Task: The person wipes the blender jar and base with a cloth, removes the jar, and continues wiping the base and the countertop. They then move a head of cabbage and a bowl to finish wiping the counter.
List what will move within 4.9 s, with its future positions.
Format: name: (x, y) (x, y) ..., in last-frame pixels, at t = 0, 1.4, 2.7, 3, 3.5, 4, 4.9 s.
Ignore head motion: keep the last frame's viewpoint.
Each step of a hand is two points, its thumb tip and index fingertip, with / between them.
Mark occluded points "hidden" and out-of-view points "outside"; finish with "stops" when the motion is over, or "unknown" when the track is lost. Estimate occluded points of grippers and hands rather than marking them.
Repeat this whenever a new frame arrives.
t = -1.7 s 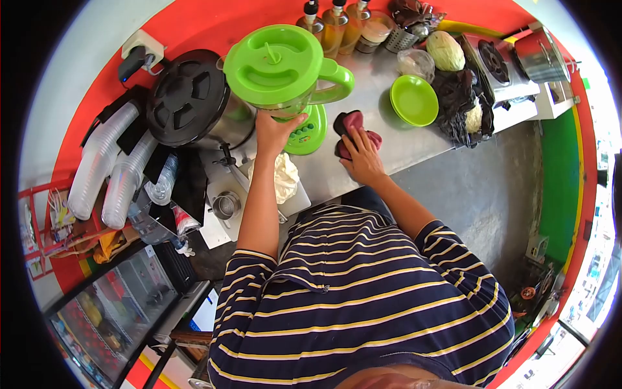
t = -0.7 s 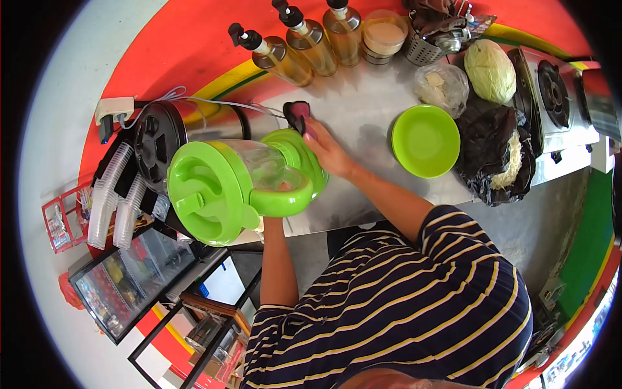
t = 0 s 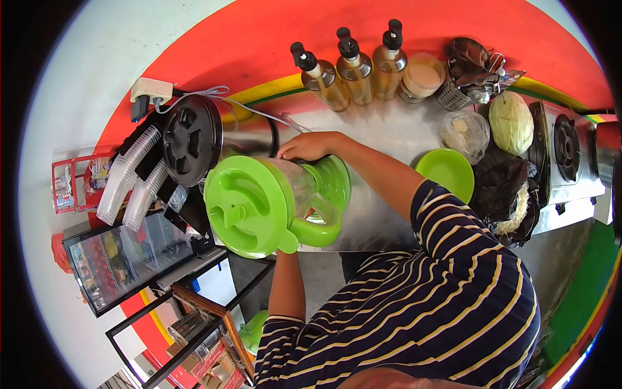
green blender: (282, 199) (289, 205) (300, 197) (321, 195) (316, 205) (304, 201) (284, 196)
maroon and black cloth: hidden (305, 128) (288, 110) (283, 117) (283, 118) (326, 148) (322, 149)
left hand: (296, 205)/(290, 199) (299, 212)/(292, 206) (307, 206)/(302, 200) (316, 204)/(311, 197) (314, 210)/(308, 203) unknown
right hand: (283, 158)/(280, 163) (312, 139)/(299, 122) (290, 124)/(279, 105) (293, 130)/(276, 115) (294, 127)/(274, 117) (341, 165)/(322, 154) (337, 163)/(315, 155)

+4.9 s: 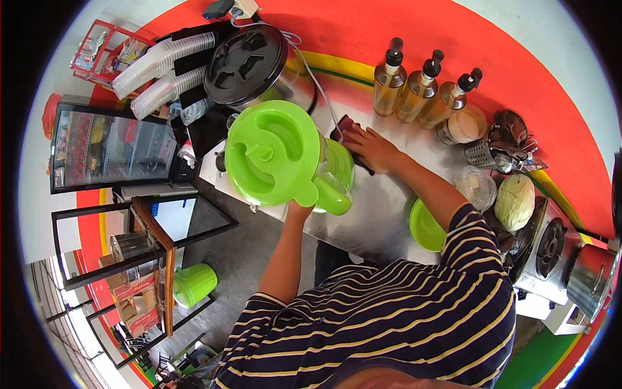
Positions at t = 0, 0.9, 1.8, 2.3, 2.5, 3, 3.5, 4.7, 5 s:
green blender: (292, 162) (288, 179) (301, 149) (325, 104) (329, 91) (336, 71) (338, 68) (336, 79) (336, 79)
maroon and black cloth: (350, 139) (338, 131) (362, 144) (365, 177) (366, 179) (367, 180) (366, 178) (345, 162) (338, 157)
left hand: (315, 189)/(312, 186) (313, 199)/(309, 192) (329, 175)/(319, 164) (348, 139)/(324, 117) (351, 122)/(321, 97) (357, 101)/(321, 78) (354, 100)/(321, 74) (271, 195)/(257, 168) (273, 197)/(258, 168)
right hand: (357, 157)/(341, 140) (346, 147)/(328, 133) (361, 169)/(354, 147) (360, 201)/(361, 171) (360, 202)/(362, 172) (361, 203)/(363, 173) (357, 199)/(361, 170) (330, 164)/(347, 144) (330, 158)/(344, 138)

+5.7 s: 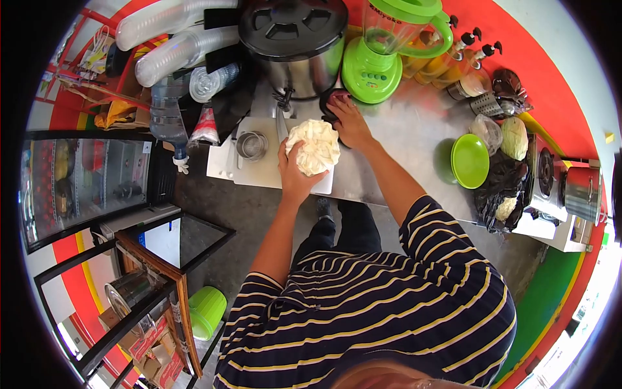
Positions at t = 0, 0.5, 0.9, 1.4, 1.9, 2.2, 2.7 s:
maroon and black cloth: (336, 107) (408, 129) (369, 133) (435, 193) (460, 211) (444, 193) (451, 143)
left hand: (325, 172)/(302, 141) (325, 170)/(302, 141) (326, 171)/(303, 140) (345, 169)/(335, 141) (391, 179)/(395, 167) (440, 190)/(445, 167) (447, 134)/(445, 127)
right hand: (336, 124)/(330, 104) (392, 140)/(407, 120) (345, 155)/(369, 122) (419, 199)/(437, 184) (469, 211)/(464, 204) (452, 197)/(454, 184) (485, 135)/(483, 126)

